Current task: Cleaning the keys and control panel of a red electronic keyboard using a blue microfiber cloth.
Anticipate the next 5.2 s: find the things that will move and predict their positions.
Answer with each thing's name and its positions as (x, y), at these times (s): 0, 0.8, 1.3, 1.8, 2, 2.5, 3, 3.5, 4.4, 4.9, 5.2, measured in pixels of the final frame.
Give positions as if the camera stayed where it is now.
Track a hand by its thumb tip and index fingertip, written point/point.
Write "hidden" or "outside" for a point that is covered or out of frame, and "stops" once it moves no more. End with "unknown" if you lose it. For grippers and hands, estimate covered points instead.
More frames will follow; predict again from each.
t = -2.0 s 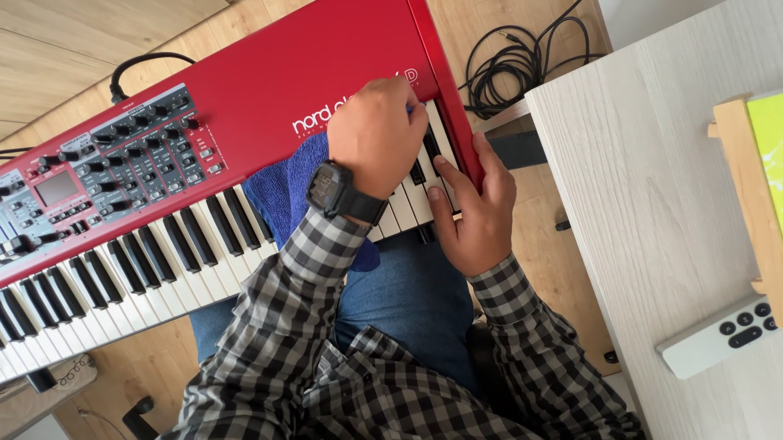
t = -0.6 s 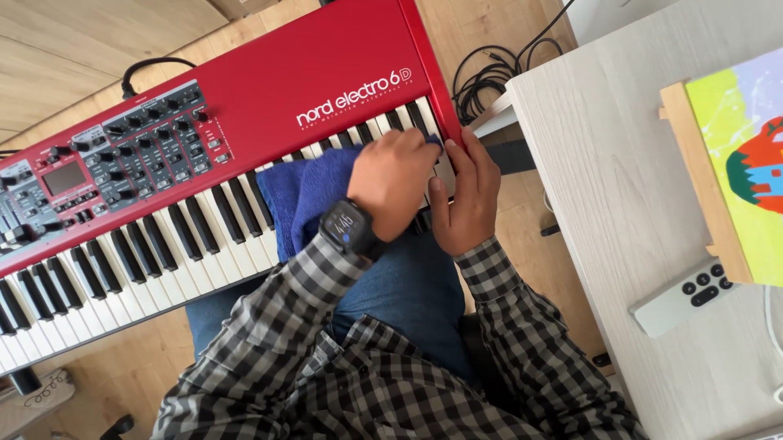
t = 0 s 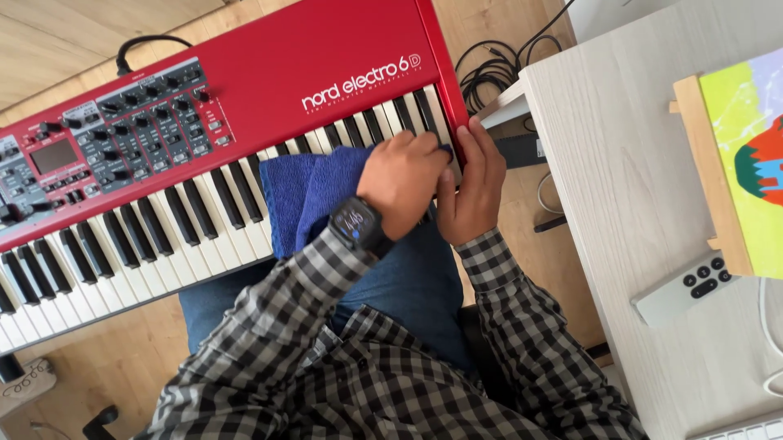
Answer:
blue microfiber cloth: (318, 193) (306, 166) (304, 167) (296, 258) (382, 304) (403, 370) (489, 349) (445, 279) (440, 206) (443, 202) (439, 199)
left hand: (439, 145)/(431, 180) (430, 96)/(426, 97) (432, 105)/(429, 112) (415, 239)/(410, 210) (410, 285)/(420, 257) (414, 380)/(423, 335) (451, 323)/(451, 312) (437, 216)/(434, 191) (436, 167)/(433, 163) (436, 164)/(432, 168) (426, 167)/(427, 176)
right hand: (449, 168)/(462, 129) (448, 169)/(463, 126) (444, 168)/(458, 127) (469, 207)/(462, 164) (414, 327)/(401, 256) (465, 361)/(461, 341) (580, 328)/(557, 330) (485, 195)/(503, 195) (433, 98)/(425, 85) (432, 95)/(423, 79) (428, 86)/(431, 85)

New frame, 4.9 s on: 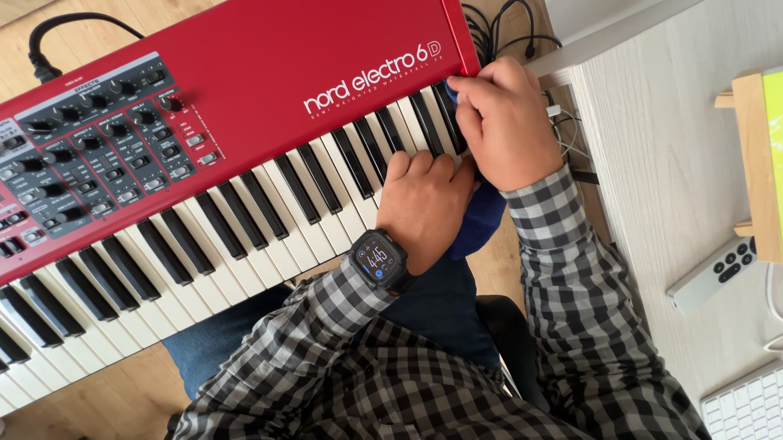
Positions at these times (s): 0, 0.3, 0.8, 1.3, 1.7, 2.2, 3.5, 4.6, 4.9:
blue microfiber cloth: (481, 213) (478, 211) (483, 204) (479, 188) (482, 189) (481, 192) (473, 199) (520, 322) (499, 366)
left hand: (472, 173)/(464, 175) (459, 175)/(458, 184) (466, 177)/(459, 183) (450, 179)/(457, 186) (447, 184)/(456, 188) (450, 183)/(456, 184) (445, 280)/(446, 268) (409, 385)/(415, 364) (499, 394)/(484, 347)
right hand: (464, 96)/(452, 77) (459, 85)/(467, 86) (464, 104)/(455, 87) (457, 92)/(458, 91) (456, 97)/(457, 94) (452, 86)/(453, 87) (464, 121)/(460, 114) (527, 288)/(525, 264) (550, 324)/(529, 311)

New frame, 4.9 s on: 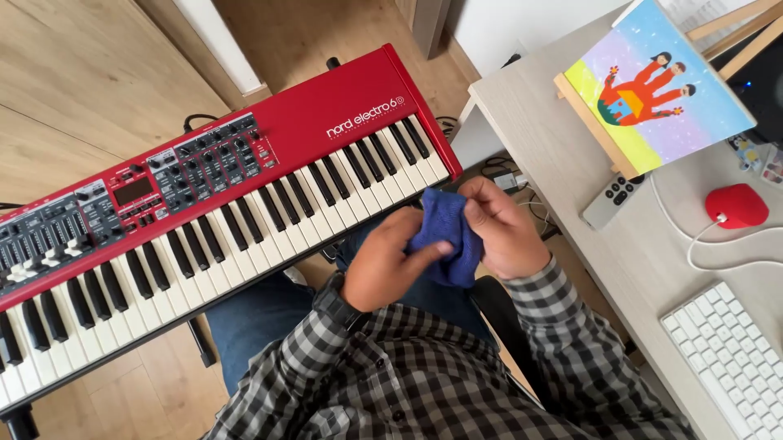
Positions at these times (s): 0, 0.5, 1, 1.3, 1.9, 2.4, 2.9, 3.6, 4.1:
blue microfiber cloth: (447, 237) (440, 252) (472, 262) (464, 249) (452, 229) (413, 237) (426, 261) (410, 258) (412, 260)
left hand: (445, 245)/(433, 222) (436, 251)/(425, 236) (436, 258)/(440, 248) (433, 267)/(420, 243) (388, 241)/(383, 244) (393, 223)/(360, 181) (425, 247)/(417, 232) (405, 220)/(391, 211) (391, 228)/(381, 217)
right hand: (471, 201)/(461, 202) (474, 204)/(466, 194) (451, 256)/(452, 266) (489, 221)/(492, 213) (502, 170)/(527, 143) (423, 196)/(428, 181) (444, 238)/(452, 204) (429, 245)/(436, 217) (455, 233)/(456, 231)

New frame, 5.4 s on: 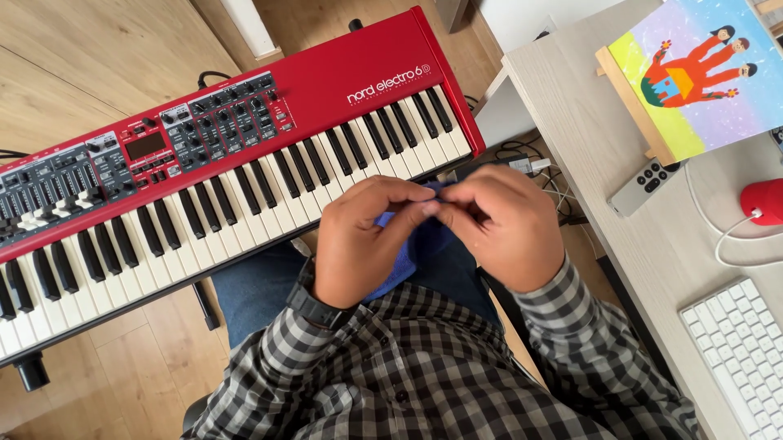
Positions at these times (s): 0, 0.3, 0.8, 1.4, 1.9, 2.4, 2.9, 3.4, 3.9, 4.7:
blue microfiber cloth: (414, 242) (402, 210) (408, 159) (390, 175) (417, 163) (413, 191) (408, 184) (412, 171) (390, 146) (387, 139)
left hand: (433, 204)/(427, 194) (354, 159)/(335, 147) (274, 114)/(272, 90) (284, 134)/(284, 122) (270, 120)/(287, 130) (393, 180)/(385, 184) (383, 207)/(351, 161) (353, 166)/(348, 122) (303, 135)/(282, 86) (293, 129)/(286, 116)
right hand: (429, 196)/(443, 196) (476, 193)/(490, 181) (522, 137)/(524, 136) (505, 175)/(518, 167) (551, 140)/(582, 103) (487, 138)/(498, 119) (476, 160)/(477, 152) (478, 155)/(479, 121) (473, 144)/(477, 91) (472, 107)/(475, 95)

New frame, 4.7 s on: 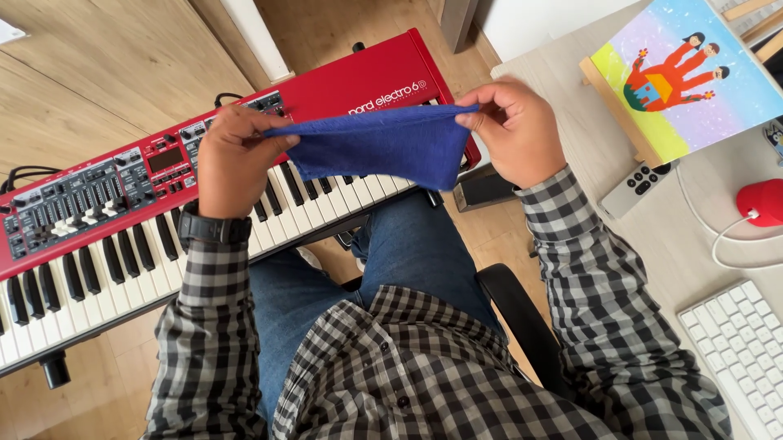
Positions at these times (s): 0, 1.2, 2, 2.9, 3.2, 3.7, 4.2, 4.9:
blue microfiber cloth: (379, 145) (406, 201) (452, 138) (421, 83) (367, 70) (345, 73) (354, 81) (326, 114)
left hand: (294, 139)/(288, 127) (359, 211)/(364, 184) (398, 192)/(395, 163) (347, 168)/(349, 155) (342, 178)/(342, 170) (302, 172)/(304, 165) (260, 195)/(264, 188) (282, 288)/(289, 283)
right hand: (457, 115)/(459, 104) (441, 187)/(453, 159) (446, 131)/(486, 90) (412, 76)/(428, 47) (334, 64)/(337, 37) (312, 67)/(319, 38) (325, 72)/(340, 44) (291, 120)/(307, 83)

